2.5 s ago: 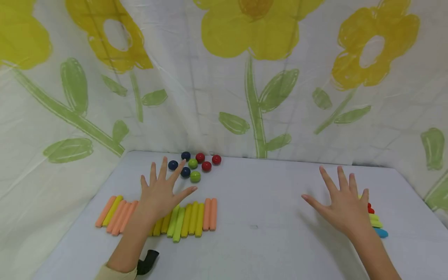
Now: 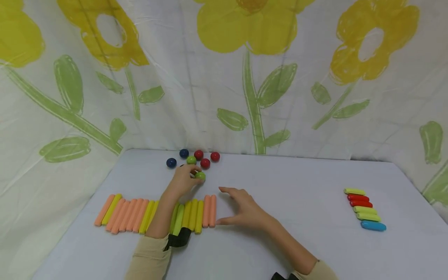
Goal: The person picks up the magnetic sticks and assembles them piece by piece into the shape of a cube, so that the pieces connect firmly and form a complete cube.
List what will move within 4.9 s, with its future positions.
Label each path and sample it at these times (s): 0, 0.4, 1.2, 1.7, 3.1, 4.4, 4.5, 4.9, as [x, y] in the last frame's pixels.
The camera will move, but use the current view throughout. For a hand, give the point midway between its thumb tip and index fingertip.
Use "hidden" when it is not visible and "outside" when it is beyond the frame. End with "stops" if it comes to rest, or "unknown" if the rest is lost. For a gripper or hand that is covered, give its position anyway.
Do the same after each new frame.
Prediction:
green magnetic ball: [200, 177] [202, 178] [208, 178] [220, 177] [246, 171] [269, 156] [270, 155] [276, 151]
peach magnetic stick: [213, 211] [213, 211] [225, 217] [241, 197] [256, 184] [275, 174] [276, 174] [279, 171]
dark blue magnetic ball: [184, 168] [184, 168] [184, 168] [184, 168] hidden [188, 172] [191, 171] [229, 171]
left hand: [199, 176] [200, 177] [206, 178] [217, 177] [201, 156] [187, 170] [190, 169] [227, 170]
right hand: [215, 205] [206, 214] [223, 218] [240, 200] [248, 184] [268, 169] [269, 168] [271, 165]

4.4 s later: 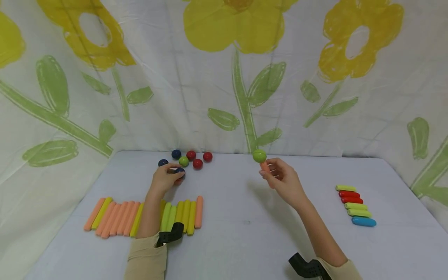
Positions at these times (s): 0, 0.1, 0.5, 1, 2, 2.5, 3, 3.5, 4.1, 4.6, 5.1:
green magnetic ball: [260, 156] [261, 155] [267, 150] [279, 144] [286, 152] [281, 158] [278, 164] [276, 175] [277, 176] [277, 178] [279, 192]
peach magnetic stick: [267, 173] [268, 173] [271, 170] [273, 166] [265, 164] [259, 165] [258, 166] [258, 175] [258, 176] [258, 177] [261, 184]
dark blue magnetic ball: [180, 173] [182, 172] [221, 171] [248, 183] [246, 175] [238, 171] [237, 168] [239, 174] [239, 176] [239, 174] [243, 175]
left hand: [179, 170] [182, 169] [219, 170] [246, 181] [245, 174] [237, 169] [235, 167] [235, 174] [227, 168] [207, 187] [209, 206]
right hand: [259, 168] [260, 167] [263, 164] [268, 157] [267, 158] [277, 154] [278, 162] [277, 173] [273, 173] [273, 178] [276, 191]

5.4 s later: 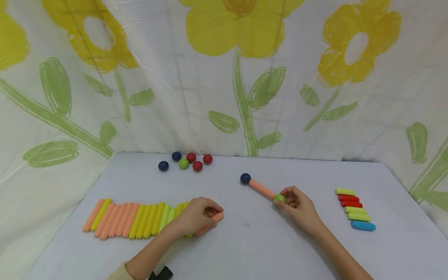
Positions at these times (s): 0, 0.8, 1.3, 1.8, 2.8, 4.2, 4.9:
green magnetic ball: [279, 200] [280, 202] [282, 202] [282, 202] [275, 211] [275, 215] [275, 215]
dark blue magnetic ball: [245, 179] [251, 176] [257, 173] [259, 172] [262, 175] [264, 177] [264, 177]
peach magnetic stick: [210, 223] [226, 205] [238, 186] [240, 179] [246, 178] stops
red magnetic ball: [197, 166] [197, 166] [197, 166] [197, 166] [197, 166] [198, 165] [210, 172]
left hand: [217, 218] [232, 199] [241, 183] [242, 177] [245, 177] [198, 162] [207, 170]

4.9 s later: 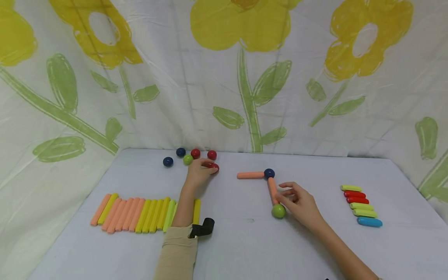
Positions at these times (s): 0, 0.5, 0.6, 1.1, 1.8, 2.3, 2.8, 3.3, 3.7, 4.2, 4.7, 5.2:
peach magnetic stick: [273, 191] [273, 191] [274, 191] [276, 190] [277, 193] [277, 194] [278, 195] stops
red magnetic ball: [214, 168] [225, 171] [227, 171] [233, 173] [232, 174] [233, 174] [236, 174] stops
yellow magnetic stick: [197, 212] [197, 212] [197, 212] [197, 212] [197, 212] [197, 212] [197, 212] [197, 212] [197, 212] [205, 220] [216, 216] [235, 194]
left hand: [211, 166] [223, 169] [225, 169] [231, 171] [231, 172] [231, 172] [232, 171] [209, 175] [198, 197] [212, 213] [222, 207] [233, 185]
right hand: [274, 192] [274, 196] [276, 196] [278, 195] [264, 172] [258, 176] [259, 176] [262, 176] stops

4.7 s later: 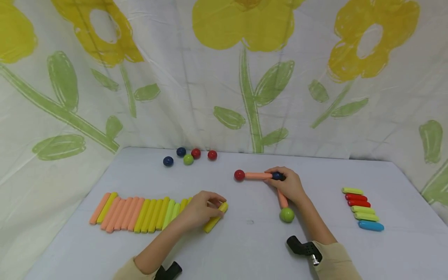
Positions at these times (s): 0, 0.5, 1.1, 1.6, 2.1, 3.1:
green magnetic ball: [287, 215] [287, 215] [287, 215] [268, 219] [234, 211] [233, 212]
peach magnetic stick: [282, 196] [282, 196] [282, 196] [281, 203] [257, 213] [256, 213]
dark blue magnetic ball: [277, 176] [277, 176] [278, 175] [279, 194] [280, 216] [280, 215]
peach magnetic stick: [258, 176] [258, 175] [259, 175] [276, 176] [278, 194] [278, 195]
red magnetic ball: [239, 175] [239, 175] [239, 175] [261, 165] [277, 178] [278, 176]
yellow magnetic stick: [216, 217] [235, 195] [238, 192] [247, 175] [258, 175] [259, 175]
left hand: [222, 208] [233, 186] [235, 186] [233, 187] [235, 185] [216, 153]
right hand: [263, 176] [263, 176] [265, 176] [280, 186] [275, 206] [269, 176]

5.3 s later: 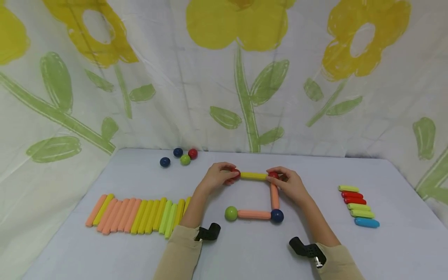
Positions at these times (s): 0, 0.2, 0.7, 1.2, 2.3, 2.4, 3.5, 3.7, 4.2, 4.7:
yellow magnetic stick: [187, 203] [187, 203] [187, 203] [187, 203] [196, 223] [197, 222] [229, 197] [230, 196] stops
left hand: [234, 171] [229, 169] [206, 179] [192, 195] [205, 214] [205, 212] [224, 186] stops

